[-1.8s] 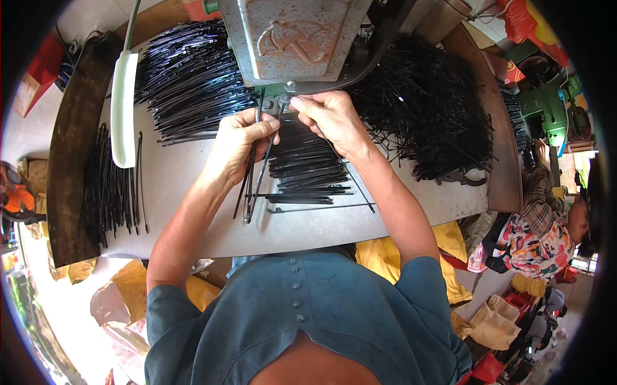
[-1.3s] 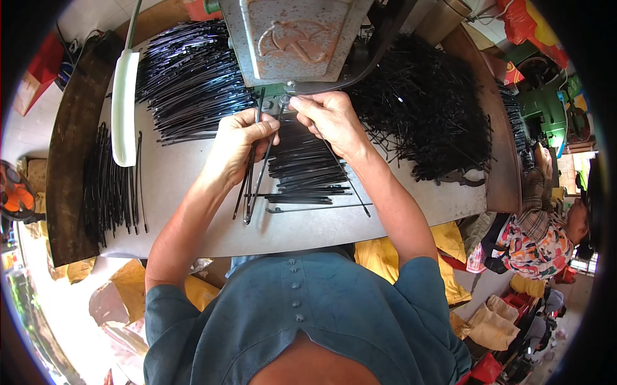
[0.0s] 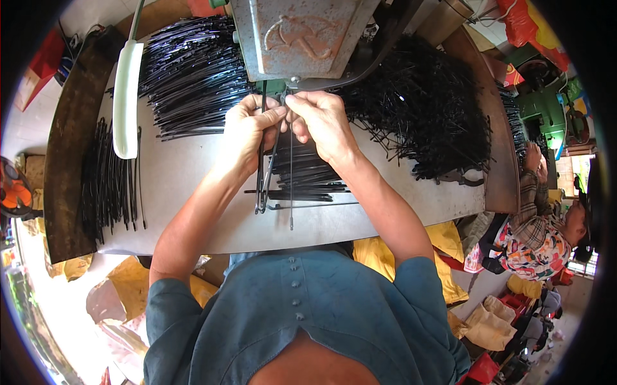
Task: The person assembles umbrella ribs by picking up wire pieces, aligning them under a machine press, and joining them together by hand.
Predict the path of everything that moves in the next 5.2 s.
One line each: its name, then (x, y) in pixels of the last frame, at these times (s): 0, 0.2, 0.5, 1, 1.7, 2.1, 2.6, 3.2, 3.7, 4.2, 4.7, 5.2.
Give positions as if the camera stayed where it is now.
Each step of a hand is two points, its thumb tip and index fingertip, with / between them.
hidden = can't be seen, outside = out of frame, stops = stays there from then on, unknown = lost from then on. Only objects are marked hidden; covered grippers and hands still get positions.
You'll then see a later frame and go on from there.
folded black umbrella rib assembly: (265, 154) (264, 154) (263, 152) (262, 153) (160, 183) stops
long thin black wire: (291, 166) (289, 165) (287, 163) (285, 163) (193, 167) (154, 171) stops
black umbrella rib strut: hidden hidden hidden hidden hidden hidden (274, 137) (256, 143) (272, 140) (263, 136) (256, 116) (262, 112)
short black wire link: hidden hidden hidden hidden hidden hidden hidden hidden hidden (354, 119) (371, 138) (332, 123)
left hand: (283, 105)/(278, 107) (284, 106)/(273, 105) (283, 105)/(273, 103) (284, 107)/(271, 103) (200, 132)/(196, 126) (265, 137)/(264, 133) (279, 137)/(276, 131) (257, 136)/(261, 130) (278, 133)/(280, 127) (269, 124)/(268, 121) (257, 121)/(262, 110) (266, 111)/(268, 100)
right hand: (291, 96)/(288, 110) (291, 95)/(287, 110) (291, 95)/(290, 109) (300, 99)/(298, 112) (387, 144)/(385, 138) (393, 147)/(390, 137) (392, 145)/(389, 140) (389, 143)/(390, 144) (385, 141)/(378, 133) (360, 114)/(372, 119) (379, 115)/(382, 117) (307, 116)/(312, 119)

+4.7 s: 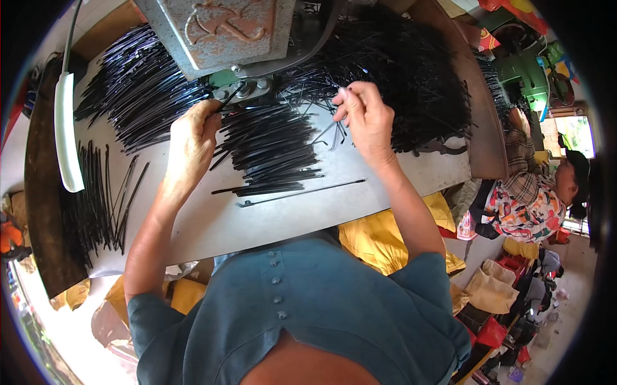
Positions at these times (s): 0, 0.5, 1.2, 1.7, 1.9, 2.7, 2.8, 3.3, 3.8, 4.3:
black umbrella rib strut: (214, 114) (219, 108) (217, 107) (219, 106) (225, 112) (200, 114) (206, 113) (212, 109) (207, 117) (213, 140)
short black wire link: (337, 117) (293, 107) (275, 89) (274, 87) (270, 87) (290, 82) (289, 81) (283, 80) (283, 79) (273, 111)
left hand: (216, 118)/(220, 106) (223, 107)/(224, 94) (220, 106)/(222, 95) (222, 109)/(222, 96) (236, 117)/(231, 108) (209, 112)/(214, 95) (219, 107)/(219, 90) (231, 103)/(228, 87) (228, 106)/(228, 89) (214, 140)/(218, 149)
right hand: (343, 92)/(347, 93) (265, 104)/(272, 107) (252, 91)/(251, 98) (251, 90)/(252, 96) (248, 91)/(249, 100) (284, 80)/(280, 80) (281, 80)/(279, 78) (278, 77)/(274, 73) (276, 78)/(272, 73) (256, 113)/(259, 118)

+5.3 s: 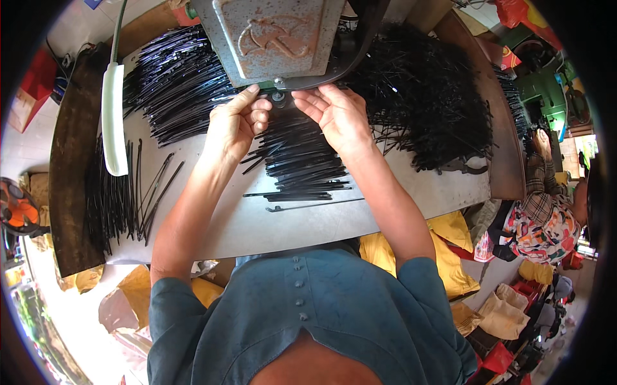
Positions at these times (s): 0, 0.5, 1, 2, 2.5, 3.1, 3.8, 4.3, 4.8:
black umbrella rib strut: (251, 99) (255, 100) (263, 99) (242, 162) (242, 161) (243, 160) (244, 162) (259, 154) hidden
short black wire link: (313, 90) (312, 93) (296, 95) hidden hidden hidden hidden hidden hidden
long thin black wire: hidden hidden hidden (343, 161) (346, 159) (339, 160) (319, 169) (298, 166) (294, 166)
left hand: (250, 87)/(258, 94) (252, 91)/(263, 99) (240, 90)/(248, 97) (265, 120)/(266, 117) (266, 119)/(267, 115) (267, 120)/(268, 115) (267, 125)/(265, 131) (275, 113)/(273, 120) unknown
right hand: (322, 79)/(310, 80) (323, 84)/(311, 85) (392, 131)/(384, 122) (290, 97)/(288, 105) (291, 93)/(288, 105) (288, 95)/(284, 105) (291, 107)/(290, 116) (284, 100)/(281, 108) (284, 100)/(281, 109)

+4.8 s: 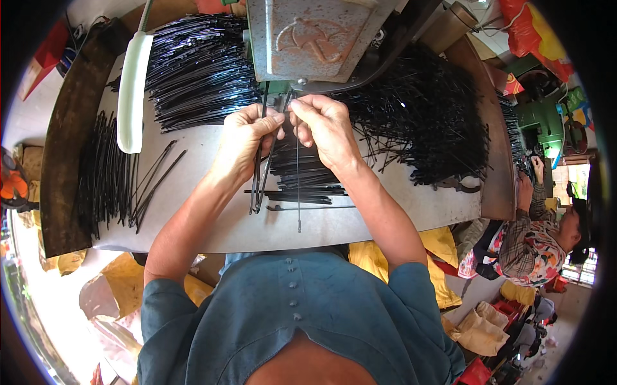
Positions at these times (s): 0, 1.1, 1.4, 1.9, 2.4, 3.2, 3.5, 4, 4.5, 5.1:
black umbrella rib strut: hidden (269, 156) (258, 158) (151, 188) (148, 200) stops
long thin black wire: (298, 168) (289, 168) (280, 165) hidden hidden hidden hidden hidden hidden hidden
black umbrella rib strut: hidden hidden hidden hidden (272, 142) (266, 108) (265, 108) (268, 108) (274, 114) (319, 119)
short black wire link: hidden hidden hidden (369, 158) (352, 160) (327, 96) (326, 97) (326, 98) (331, 111) (321, 144)
right hand: (296, 102)/(291, 110) (296, 102)/(292, 112) (348, 133)/(351, 138) (384, 133)/(385, 127) (347, 156)/(351, 159) (323, 94)/(318, 93) (323, 95)/(319, 92) (323, 95)/(319, 93) (328, 111)/(325, 110) (321, 120)/(318, 132)

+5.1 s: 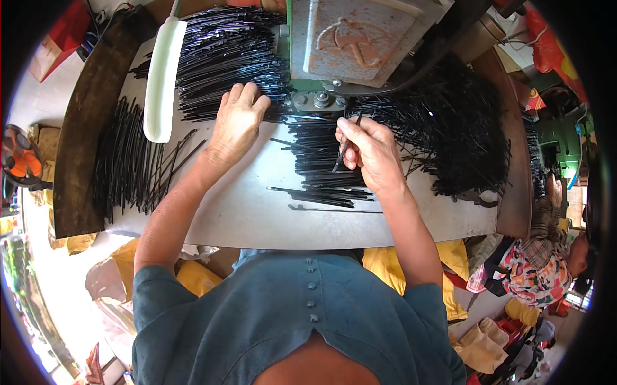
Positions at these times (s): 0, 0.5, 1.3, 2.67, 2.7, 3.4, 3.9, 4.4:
black umbrella rib strut: (344, 120) (349, 127) (324, 107) (295, 109) (294, 109) (298, 116) (325, 143) (324, 184)
short black wire link: (344, 146) (361, 145) (354, 127) (338, 132) (339, 132) (363, 131) hidden hidden
left hand: (257, 111)/(262, 102) (286, 114)/(283, 108) (316, 119)/(314, 109) unknown
right hand: (346, 122)/(342, 134) (347, 114)/(350, 128) (345, 97)/(351, 114) (332, 104)/(329, 121) (332, 104)/(329, 121) (349, 95)/(351, 110) (340, 86)/(337, 98) (305, 115)/(303, 131)

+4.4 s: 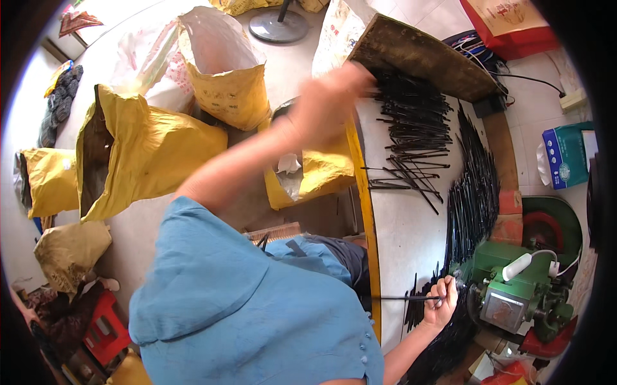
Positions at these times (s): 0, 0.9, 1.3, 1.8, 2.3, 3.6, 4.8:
black umbrella rib strut: (413, 298) (406, 306) (400, 301) (409, 311) (428, 305) (453, 270) (459, 266)
short black wire link: hidden (444, 307) (440, 306) (459, 313) (452, 340) (456, 297) (455, 294)
left hand: (356, 98)/(359, 82) (237, 123)/(234, 110) (324, 117)/(311, 87) (423, 321)/(421, 308) (433, 309)/(429, 311) (437, 294)/(446, 289) (463, 263)/(455, 268)
right hand: (456, 278)/(449, 281) (460, 287)/(454, 289) (457, 286)/(450, 288) (465, 308)/(455, 310) (463, 339)/(457, 336) (461, 301)/(457, 296) (460, 301)/(457, 296)

